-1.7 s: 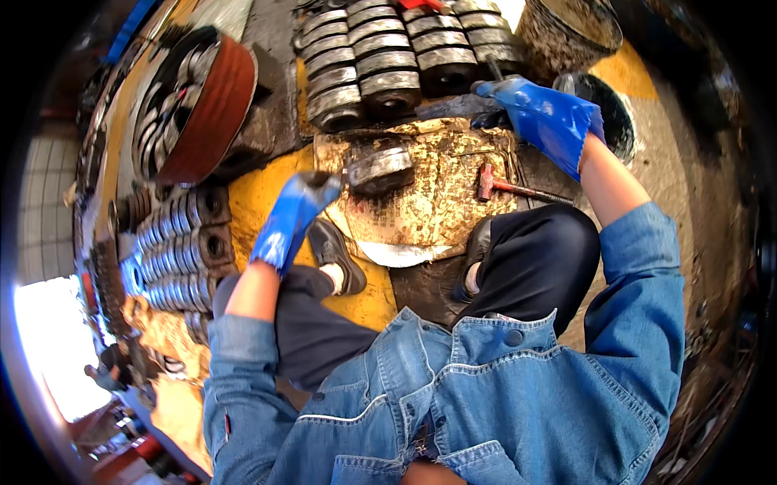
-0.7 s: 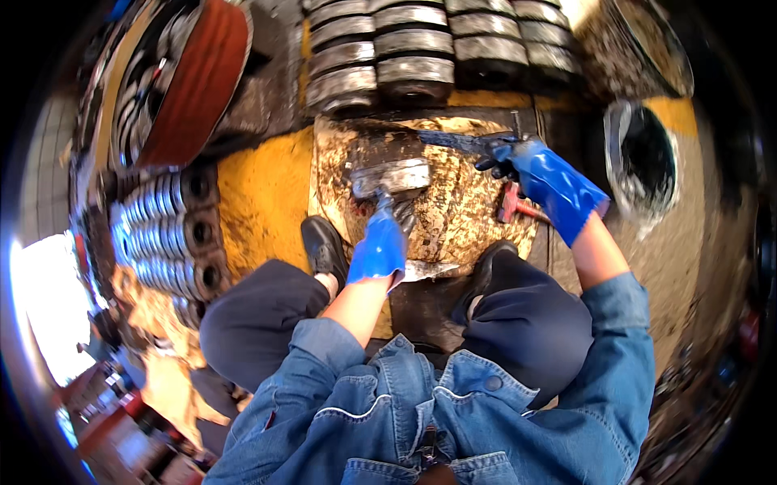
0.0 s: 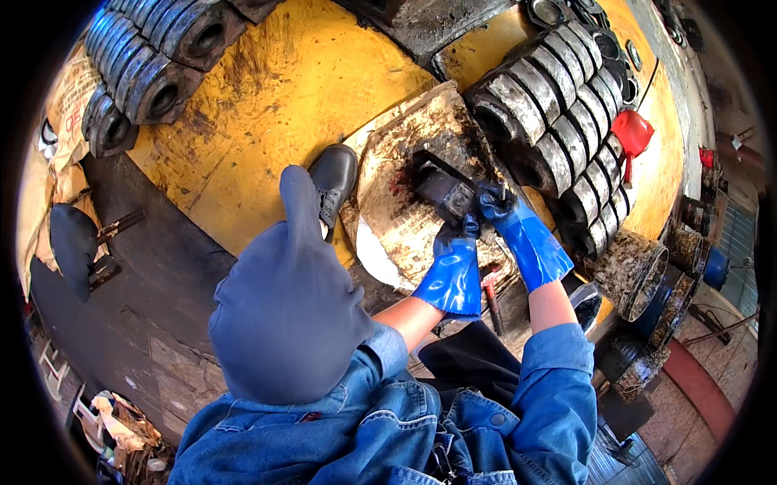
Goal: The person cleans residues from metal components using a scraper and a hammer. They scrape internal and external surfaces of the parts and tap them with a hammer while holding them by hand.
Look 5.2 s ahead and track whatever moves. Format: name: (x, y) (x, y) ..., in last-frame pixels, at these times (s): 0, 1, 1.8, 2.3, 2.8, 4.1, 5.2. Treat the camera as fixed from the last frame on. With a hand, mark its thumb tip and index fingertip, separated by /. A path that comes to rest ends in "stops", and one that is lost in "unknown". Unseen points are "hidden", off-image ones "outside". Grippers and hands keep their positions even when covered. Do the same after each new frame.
square metal bearing housing: (444, 192) (451, 166) stops
flat scraper blade with metal punch: (459, 176) (539, 233) (608, 233) (464, 123) (467, 129) (463, 136) (466, 136)
thin bent metal wire: hidden hidden hidden hidden (492, 246) (477, 202) (451, 171)
left hand: (484, 223)/(468, 231) (405, 151)/(412, 145) (603, 250)/(605, 224) (468, 117)/(456, 104) (474, 132)/(463, 113) (465, 137)/(455, 123) (471, 136)/(460, 125)
right hand: (477, 202)/(473, 190) (547, 243)/(537, 239) (586, 273)/(602, 247) (498, 288)/(504, 289) (495, 278)/(502, 282) (487, 260)/(487, 252) (477, 215)/(469, 213)

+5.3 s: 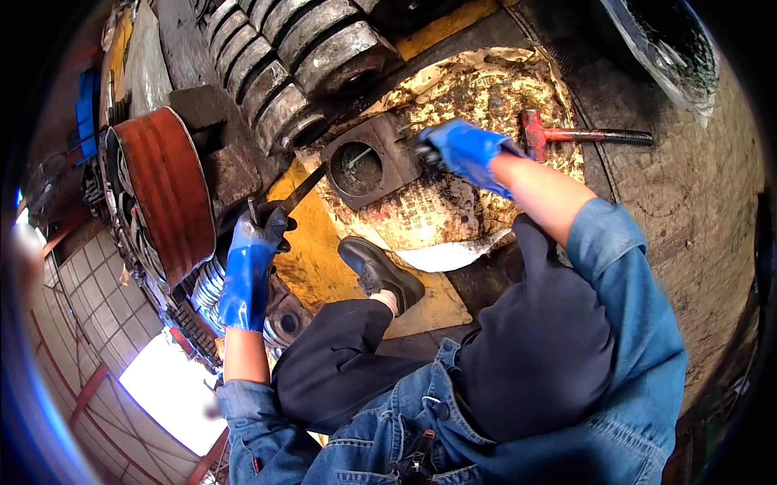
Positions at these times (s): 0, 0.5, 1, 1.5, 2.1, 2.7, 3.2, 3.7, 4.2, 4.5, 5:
flat scraper blade with metal punch: (291, 201) (293, 196) (291, 198) (290, 197) (289, 197) (290, 196) (289, 201) (291, 196) (294, 193) (295, 196) (400, 125)
thin bent metal wire: (398, 137) (422, 119) (429, 118) (446, 132) (426, 145) (400, 166) (419, 147) (434, 139) (440, 135) (511, 83) (527, 88)
left hand: (283, 208)/(284, 204) (279, 206)/(279, 203) (276, 206)/(278, 203) (273, 209)/(277, 207) (277, 205)/(280, 203) (276, 202)/(282, 200) (277, 205)/(281, 202) (276, 205)/(282, 202) (276, 206)/(281, 202) (277, 215)/(279, 210) (390, 159)/(380, 131)
right hand: (435, 134)/(430, 143) (445, 129)/(441, 138) (468, 144)/(462, 142) (485, 139)/(481, 144) (457, 153)/(459, 163) (439, 167)/(437, 177) (454, 159)/(452, 166) (462, 153)/(459, 160) (484, 158)/(479, 157) (557, 99)/(566, 91) (443, 153)/(429, 143)

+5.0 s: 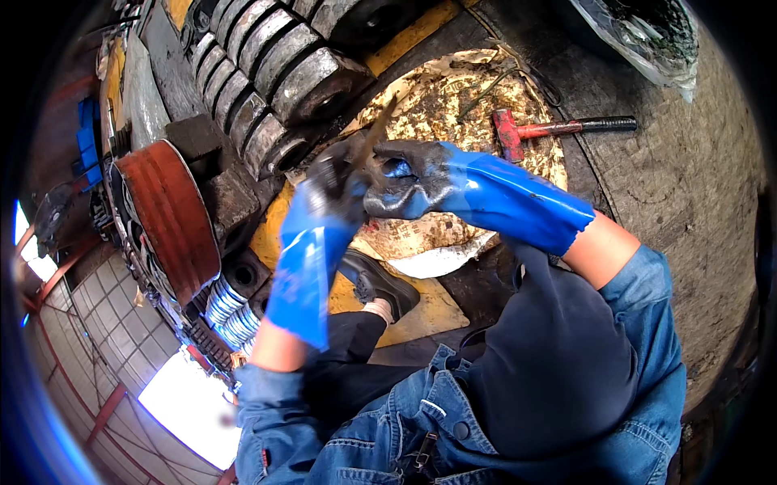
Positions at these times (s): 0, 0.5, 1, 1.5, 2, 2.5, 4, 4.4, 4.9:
flat scraper blade with metal punch: (364, 145) (445, 133) (438, 163) (424, 168) (435, 156) (424, 153) (424, 141) (416, 130) (617, 59)
left hand: (356, 178)/(348, 152) (323, 178)/(318, 177) (337, 202)/(345, 203) (336, 202)/(345, 205) (337, 202)/(346, 206) (337, 203)/(346, 206) (336, 202)/(344, 204) (336, 201)/(344, 205) (341, 210)/(348, 213)
right hand: (407, 167)/(398, 157) (456, 140)/(463, 141) (456, 157)/(465, 163) (429, 180)/(434, 187) (441, 160)/(441, 165) (430, 160)/(434, 163) (430, 144)/(436, 150) (436, 152)/(436, 145) (655, 90)/(631, 80)

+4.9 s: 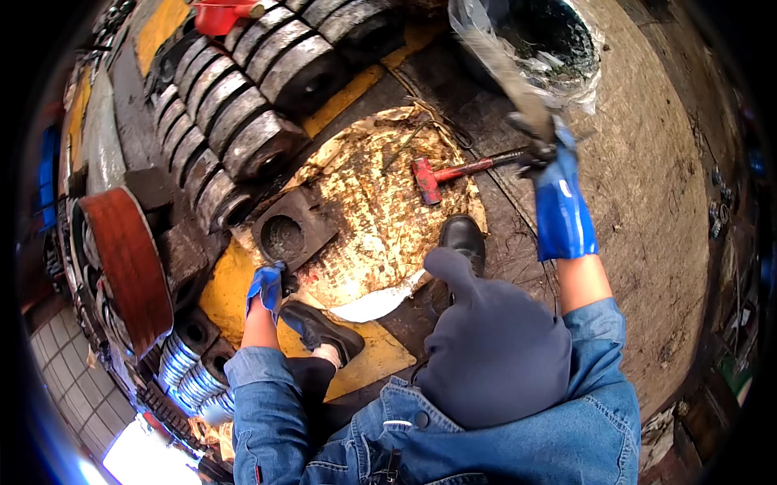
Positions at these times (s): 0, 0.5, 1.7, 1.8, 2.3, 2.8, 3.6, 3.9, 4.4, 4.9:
flat scraper blade with metal punch: (520, 95) (590, 156) (334, 269) (336, 267) (323, 242) (306, 220) (353, 242) (327, 187) (326, 273) (295, 250)
left hand: (282, 261)/(289, 264) (210, 285)/(219, 278) (179, 327)/(179, 317) (180, 326)/(180, 315) (182, 331)/(182, 320) (186, 333)/(184, 320) (191, 333)/(187, 323) (191, 328)/(189, 322) (189, 335)/(188, 327) (194, 333)/(192, 325)
right hand: (554, 114)/(534, 110) (611, 168)/(600, 173) (350, 287)/(365, 277) (354, 289)/(363, 275) (343, 261)/(351, 249) (327, 245)/(329, 235) (390, 263)/(378, 247) (355, 212)/(358, 193) (367, 281)/(340, 269) (321, 264)/(317, 245)

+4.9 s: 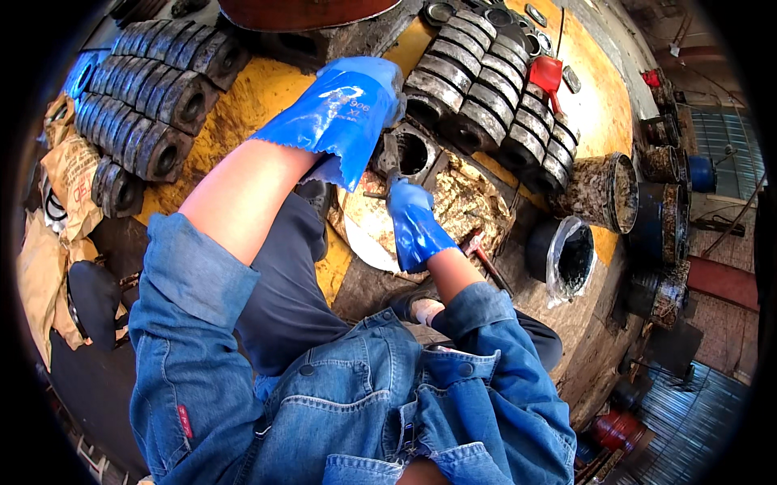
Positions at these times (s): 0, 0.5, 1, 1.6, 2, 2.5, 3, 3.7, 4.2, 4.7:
flat scraper blade with metal punch: (392, 166) (387, 180) (395, 149) (455, 160) (517, 203) (544, 255) (446, 170) (427, 151) (437, 156) (433, 166)
left hand: (391, 103)/(376, 92) (380, 94)/(363, 86) (389, 103)/(375, 91) (394, 98)/(379, 85) (378, 92)/(364, 83) (371, 110)/(362, 102) (388, 104)/(377, 93) (377, 111)/(379, 100) (381, 112)/(380, 102) (386, 113)/(382, 104)
right hand: (395, 193)/(401, 184) (383, 196)/(394, 199) (395, 177)/(407, 170) (451, 176)/(448, 171) (530, 220)/(521, 216) (519, 267)/(524, 267) (472, 182)/(470, 180) (438, 154)/(447, 157) (441, 148)/(447, 157) (455, 154)/(454, 163)

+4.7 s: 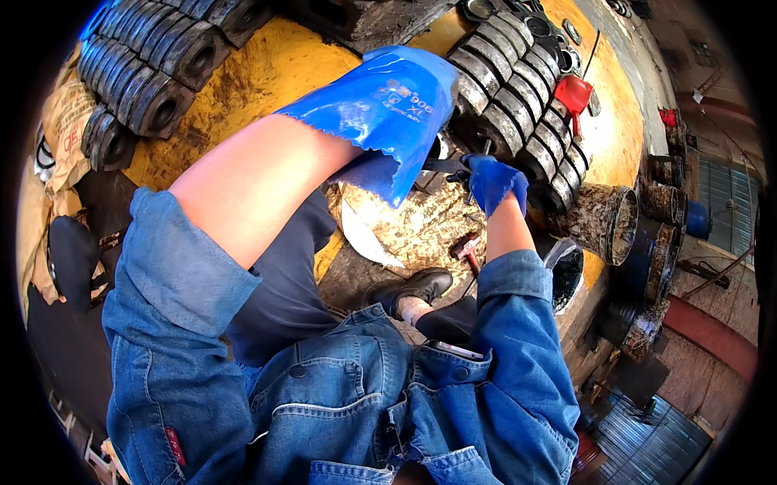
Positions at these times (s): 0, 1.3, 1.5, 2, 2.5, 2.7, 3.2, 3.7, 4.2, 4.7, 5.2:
flat scraper blade with metal punch: (449, 166) (558, 256) (506, 207) (452, 151) (441, 124) (426, 122) (425, 134) (428, 151) (451, 158) (424, 158) (444, 166)
left hand: (427, 109)/(423, 97) (436, 114)/(429, 102) (422, 100)/(413, 84) (442, 101)/(428, 84) (437, 104)/(429, 82) (434, 101)/(422, 79) (438, 112)/(422, 95) (434, 112)/(421, 96) (433, 111)/(421, 95) (443, 112)/(432, 92) (438, 105)/(428, 87)
right hand: (475, 160)/(471, 168) (537, 257)/(533, 255) (525, 221)/(520, 218) (456, 158)/(458, 157) (439, 138)/(440, 137) (433, 136)/(433, 132) (431, 149)/(431, 145) (447, 163)/(432, 155) (470, 182)/(476, 179) (424, 160)/(423, 161) (469, 179)/(471, 186)

